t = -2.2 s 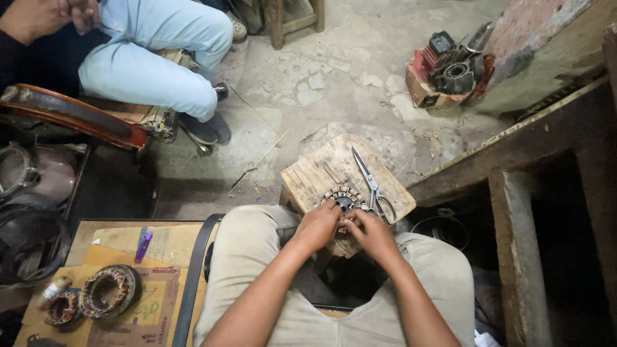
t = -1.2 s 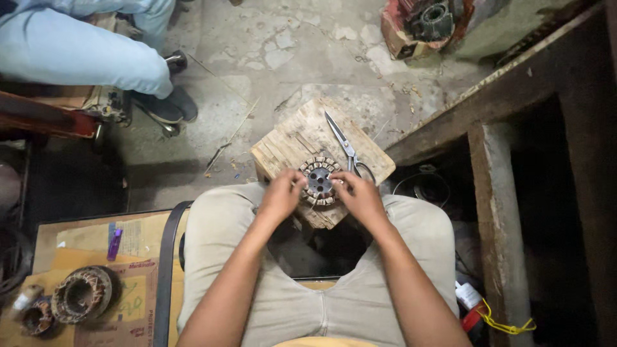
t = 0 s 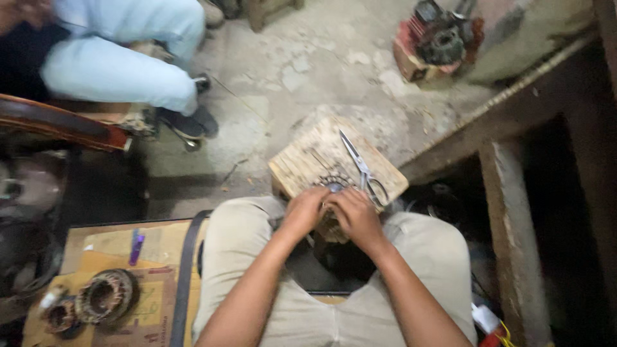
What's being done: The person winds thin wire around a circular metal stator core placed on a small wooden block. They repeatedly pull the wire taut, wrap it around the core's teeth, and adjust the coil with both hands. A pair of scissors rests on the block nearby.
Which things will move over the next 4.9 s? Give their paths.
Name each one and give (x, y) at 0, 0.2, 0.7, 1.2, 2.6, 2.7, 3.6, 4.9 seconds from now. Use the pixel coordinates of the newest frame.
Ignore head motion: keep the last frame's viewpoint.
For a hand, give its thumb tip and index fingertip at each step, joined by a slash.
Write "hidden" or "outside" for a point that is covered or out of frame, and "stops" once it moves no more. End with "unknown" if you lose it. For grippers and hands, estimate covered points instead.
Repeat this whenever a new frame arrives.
thin white string: (327, 201) (330, 191) (327, 213) (272, 192) (337, 237) (341, 236) (323, 218) (340, 216)
left hand: (329, 205)/(329, 191) (326, 188)/(328, 188) (329, 223)/(331, 196) (283, 188)/(294, 197) (323, 266)/(329, 267) (331, 258)/(336, 256) (325, 210)/(325, 204) (340, 210)/(331, 200)
right hand: (330, 206)/(329, 201) (334, 198)/(337, 183) (345, 201)/(343, 198) (323, 216)/(320, 197) (341, 240)/(338, 225) (339, 239)/(330, 215) (323, 224)/(321, 215) (342, 239)/(344, 204)

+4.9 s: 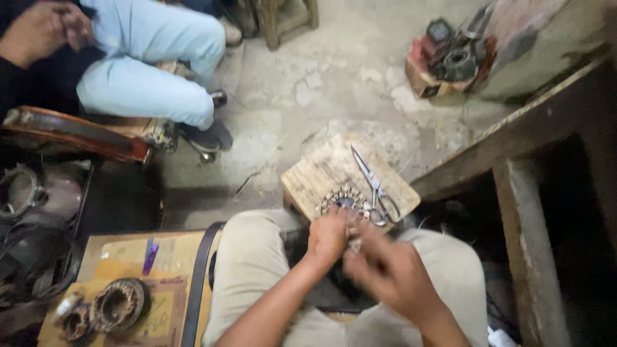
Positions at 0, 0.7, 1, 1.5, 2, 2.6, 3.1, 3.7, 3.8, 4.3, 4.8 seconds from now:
thin white string: (351, 238) (346, 226) (342, 222) (345, 221) (341, 219) (342, 211) (343, 203) (330, 199) (324, 199) (308, 198) (367, 277)
left hand: (351, 231)/(342, 220) (342, 227)/(337, 223) (343, 218)/(344, 226) (344, 237)/(336, 217) (339, 218)/(339, 228) (335, 212)/(337, 208) (339, 207)/(340, 192) (327, 192)/(334, 193) (318, 197)/(323, 199) (267, 196)/(290, 199) (344, 253)/(352, 255)
right hand: (353, 261)/(355, 226) (353, 229)/(351, 221) (346, 237)/(344, 224) (354, 215)/(354, 211) (344, 225)/(345, 218) (350, 214)/(352, 202) (357, 210)/(355, 204) (349, 220)/(350, 205) (342, 226)/(342, 217) (381, 207)/(376, 203) outside

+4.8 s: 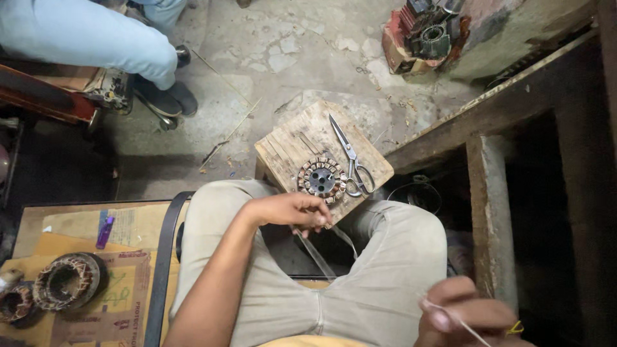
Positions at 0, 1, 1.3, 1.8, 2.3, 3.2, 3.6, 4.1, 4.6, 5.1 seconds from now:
thin white string: (345, 243) (312, 198) (315, 201) (311, 210) (315, 209) (317, 194) (315, 188) (317, 197) (318, 201) (312, 188)
left hand: (320, 221)/(327, 224) (309, 205)/(302, 202) (313, 209)/(311, 197) (302, 207)/(299, 206) (306, 214)/(297, 212) (319, 182)/(316, 185) (316, 200)/(311, 179) (319, 183)/(316, 180) (321, 194)/(320, 190) (281, 158)/(294, 167)
right hand: (444, 317)/(449, 305) (320, 195)/(319, 191) (322, 194)/(318, 187) (320, 193)/(319, 190) (321, 184)/(321, 180) (325, 194)/(324, 183) (328, 184)/(327, 179) (322, 197)/(321, 188) (328, 191)/(327, 189) (324, 188)/(321, 184)

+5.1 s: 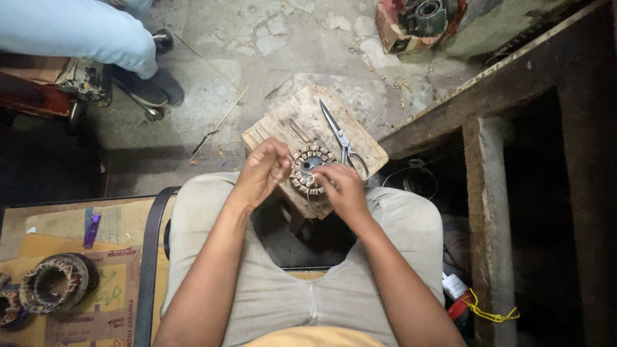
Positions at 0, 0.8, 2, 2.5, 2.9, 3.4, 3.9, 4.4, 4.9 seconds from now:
thin white string: (304, 178) (284, 213) (301, 205) (297, 205) (305, 197) (317, 174) (299, 191) (335, 207) (335, 223)
left hand: (269, 147)/(283, 156) (270, 229)/(283, 250) (303, 246)/(302, 245) (310, 247)/(310, 248) (297, 213)/(300, 203) (314, 182)/(309, 179) (245, 143)/(273, 161) (283, 171)/(290, 181) (304, 217)/(298, 213)
right hand: (316, 178)/(313, 173) (305, 200)/(302, 192) (315, 185)/(313, 178) (311, 179)/(311, 176) (314, 180)/(312, 176) (327, 166)/(325, 161) (314, 177)/(314, 176) (407, 246)/(387, 245) outside

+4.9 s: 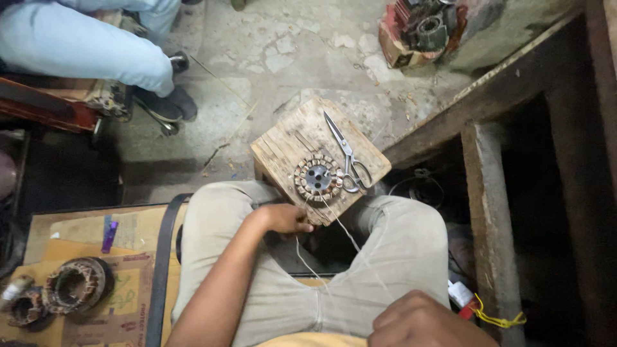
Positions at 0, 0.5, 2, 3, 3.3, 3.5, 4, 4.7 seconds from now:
thin white string: (340, 231) (302, 265) (311, 221) (312, 228) (311, 225) (319, 208) (313, 208) (328, 177)
left hand: (311, 228)/(305, 225) (301, 255)/(295, 252) (316, 197)/(312, 190) (313, 192)/(312, 188) (318, 190)/(313, 192) (319, 180)/(318, 201) (297, 174)/(306, 197) (281, 181)/(288, 164)

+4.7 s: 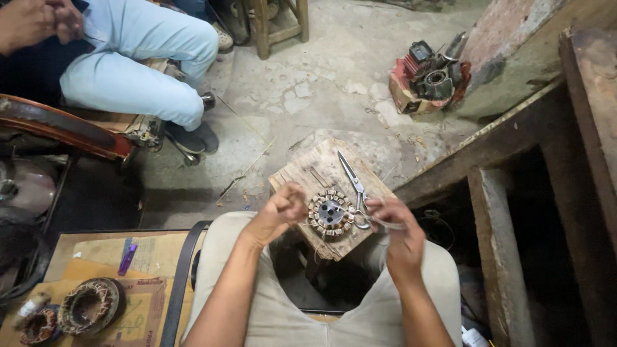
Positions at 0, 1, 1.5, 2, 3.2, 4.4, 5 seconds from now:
thin white string: (337, 210) (329, 277) (324, 235) (326, 231) (333, 279) (329, 224) (341, 284)
left hand: (293, 213)/(300, 197) (315, 273)/(320, 270) (314, 223)/(310, 219) (318, 221)/(314, 219) (319, 222)/(316, 218) (330, 222)/(323, 230) (306, 193)/(324, 198)
right hand: (394, 218)/(377, 219) (348, 273)/(329, 270) (329, 249)/(332, 244) (332, 228)/(336, 223) (374, 213)/(424, 204) (335, 226)/(331, 211) (400, 235)/(490, 256)

